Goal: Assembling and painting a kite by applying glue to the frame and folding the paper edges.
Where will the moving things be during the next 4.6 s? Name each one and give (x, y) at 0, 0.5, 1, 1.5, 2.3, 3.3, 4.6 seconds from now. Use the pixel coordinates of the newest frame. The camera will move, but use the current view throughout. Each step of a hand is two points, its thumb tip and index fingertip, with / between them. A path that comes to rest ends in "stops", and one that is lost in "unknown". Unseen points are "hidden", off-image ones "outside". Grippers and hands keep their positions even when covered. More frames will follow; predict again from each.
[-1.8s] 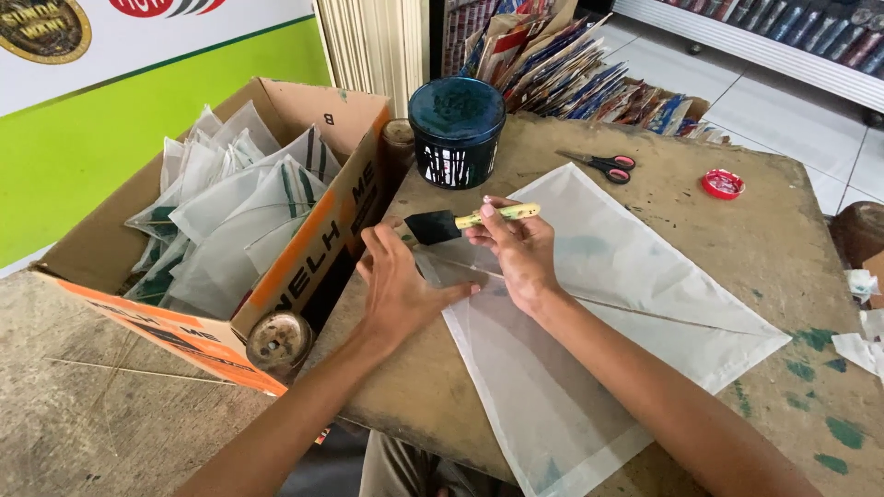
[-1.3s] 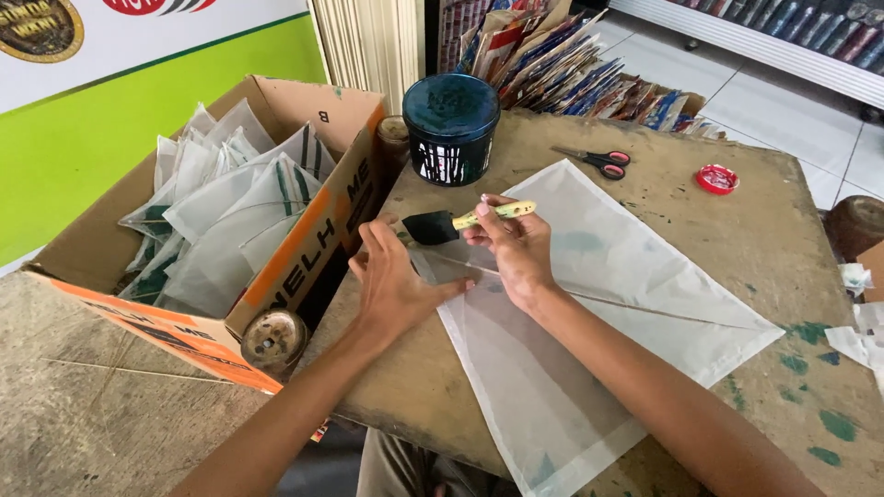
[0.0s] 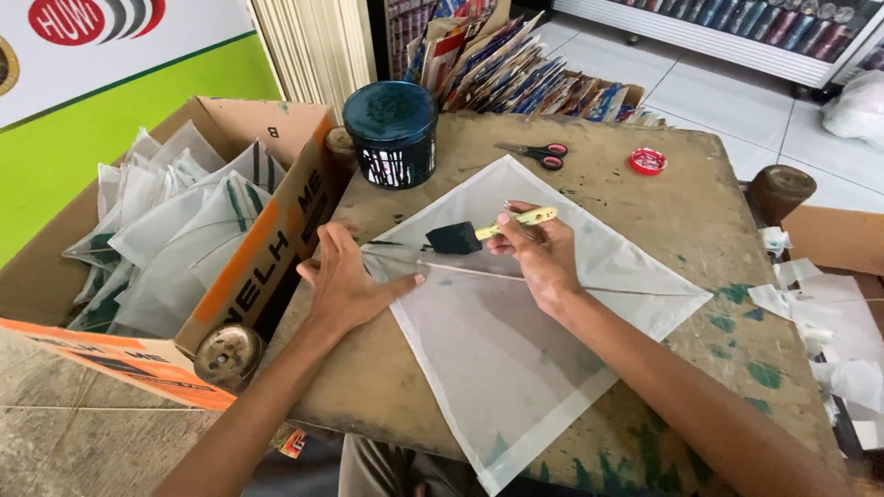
paintbrush with yellow handle: (489, 231) (518, 223) (498, 191) (518, 120) (470, 104) (423, 101) (402, 110)
white diamond paper kite: (514, 304) (513, 305) (518, 303) (520, 273) stops
round dark blue paint tub lid: (389, 110) (389, 110) (389, 110) (398, 99) (407, 111) (340, 80) (355, 85)
left hand: (422, 281)/(360, 238) (421, 280)/(361, 238) (419, 276)/(363, 232) (434, 116)/(368, 63) (441, 126)/(392, 62) (323, 41)/(349, 53) (341, 66)/(353, 47)
right hand: (502, 216)/(505, 206) (535, 210)/(536, 200) (514, 192)/(523, 174) (545, 106)/(545, 106) (473, 92)/(482, 86) (426, 95)/(424, 76) (395, 108)/(399, 92)

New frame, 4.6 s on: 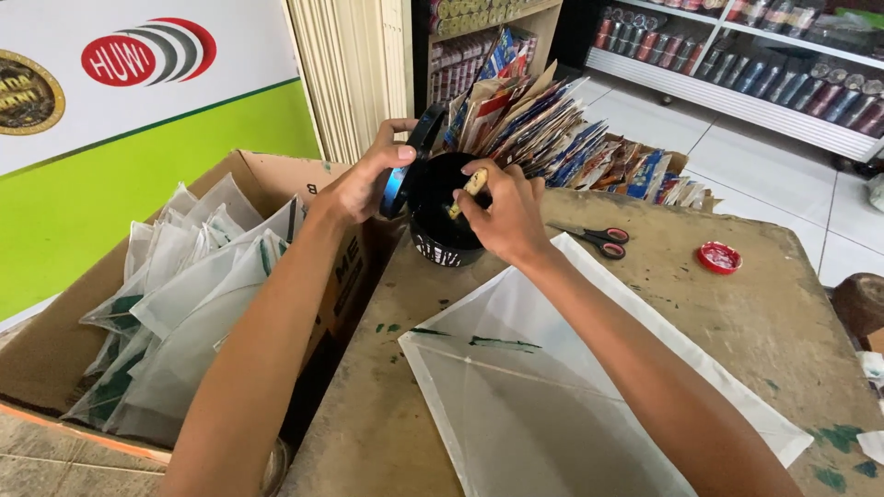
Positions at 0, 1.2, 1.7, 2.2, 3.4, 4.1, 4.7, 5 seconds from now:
paintbrush with yellow handle: (466, 195) (457, 194) (458, 194) (458, 190) (505, 172) (583, 181) (602, 223) (576, 252)
round dark blue paint tub lid: (413, 160) (401, 172) (402, 169) (410, 175) (448, 168) (460, 179) (468, 179) (452, 190)
left hand: (411, 154)/(418, 126) (395, 163)/(394, 144) (408, 165)/(403, 147) (419, 166)/(403, 148) (477, 197)/(446, 124) (497, 210)/(454, 147) (515, 213)/(461, 146) (472, 245)/(445, 197)
right hand: (458, 193)/(464, 176) (447, 195)/(447, 174) (453, 198)/(448, 177) (446, 194)/(445, 168) (519, 160)/(524, 170) (629, 173)/(610, 185) (654, 210)/(624, 220) (608, 232)/(592, 240)

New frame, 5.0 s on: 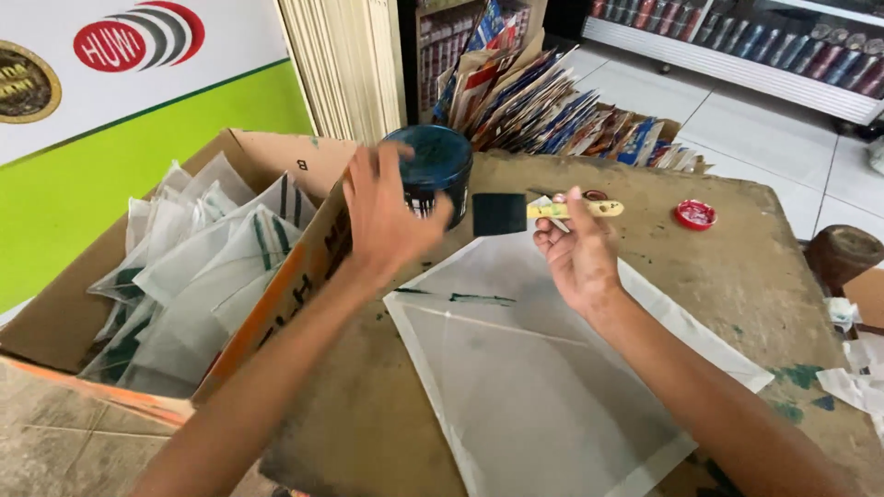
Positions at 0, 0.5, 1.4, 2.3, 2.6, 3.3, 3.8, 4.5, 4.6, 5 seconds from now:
paintbrush with yellow handle: (544, 211) (476, 258) (449, 268) (449, 272) (454, 275) (509, 288) (579, 300) (624, 312) (625, 312) (652, 321)
white diamond paper kite: (555, 345) (563, 349) (570, 355) (567, 354) (565, 357) (557, 359) stops
left hand: (440, 205)/(411, 159) (476, 331)/(395, 276) (458, 325)/(386, 280) (459, 323)/(385, 281) (459, 325)/(387, 284) (460, 329)/(394, 287) (460, 325)/(464, 269) (594, 368)/(609, 278) (597, 369)/(612, 277) (596, 372)/(608, 288)
right hand: (573, 190)/(560, 200) (490, 244)/(485, 232) (453, 266)/(458, 241) (453, 270)/(457, 243) (461, 272)/(465, 243) (514, 289)/(519, 255) (590, 301)/(593, 267) (631, 314)/(634, 280) (630, 316)/(634, 279) (667, 326)/(668, 286)

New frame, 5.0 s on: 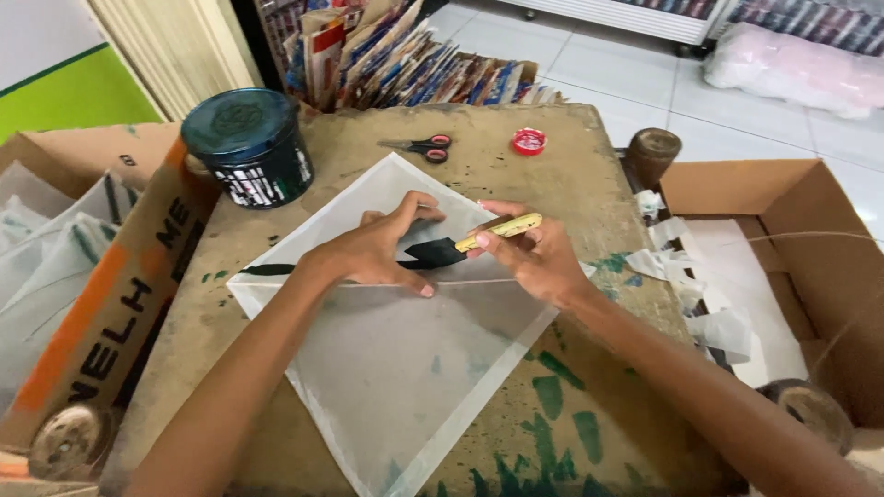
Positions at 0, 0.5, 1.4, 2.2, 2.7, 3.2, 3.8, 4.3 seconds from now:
paintbrush with yellow handle: (474, 240) (581, 247) (454, 242) (278, 271) (272, 278) (278, 279) (330, 282) (407, 287)
left hand: (429, 299)/(433, 219) (433, 310)/(436, 227) (342, 315)/(322, 207) (278, 336)/(194, 264) (281, 338)/(187, 269) (282, 335)/(194, 268) (294, 336)/(222, 270) (296, 335)/(230, 270)
right hand: (484, 241)/(483, 205) (594, 252)/(594, 210) (473, 232)/(472, 208) (286, 266)/(293, 242) (279, 270)/(287, 246) (282, 274)/(294, 246) (335, 277)/(349, 246) (415, 281)/(425, 249)

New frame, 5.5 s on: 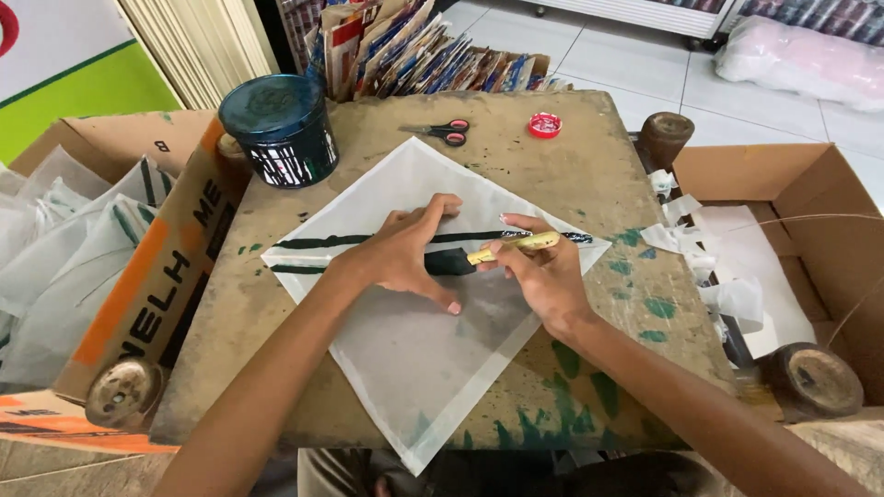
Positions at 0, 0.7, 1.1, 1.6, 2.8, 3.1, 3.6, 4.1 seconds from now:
paintbrush with yellow handle: (488, 254) (565, 243) (622, 239) (662, 230) (662, 185) (520, 159) (339, 83) (296, 95)
left hand: (460, 316)/(460, 214) (459, 320)/(456, 222) (457, 319)/(458, 222) (460, 323)/(458, 224) (460, 321)/(462, 211) (411, 234)/(383, 164) (247, 142)/(216, 116) (250, 149)/(185, 111)
right hand: (492, 248)/(500, 217) (575, 237)/(583, 204) (635, 229)/(642, 197) (675, 220)/(680, 189) (686, 170)/(690, 161) (544, 137)/(549, 151) (356, 66)/(391, 69) (314, 70)/(343, 76)

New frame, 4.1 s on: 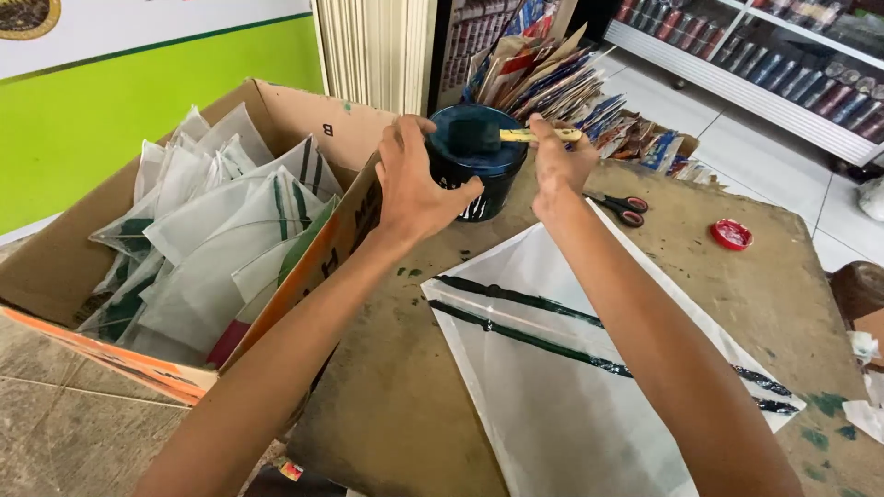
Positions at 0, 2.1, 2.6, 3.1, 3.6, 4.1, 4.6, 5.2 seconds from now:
white diamond paper kite: (587, 352) (492, 289) (401, 139) outside (177, 150) (194, 137) (240, 194) (244, 229)
left hand: (476, 186)/(434, 132) (483, 56)/(494, 56) unknown
right hand: (534, 113)/(554, 125) (566, 40)/outside unknown

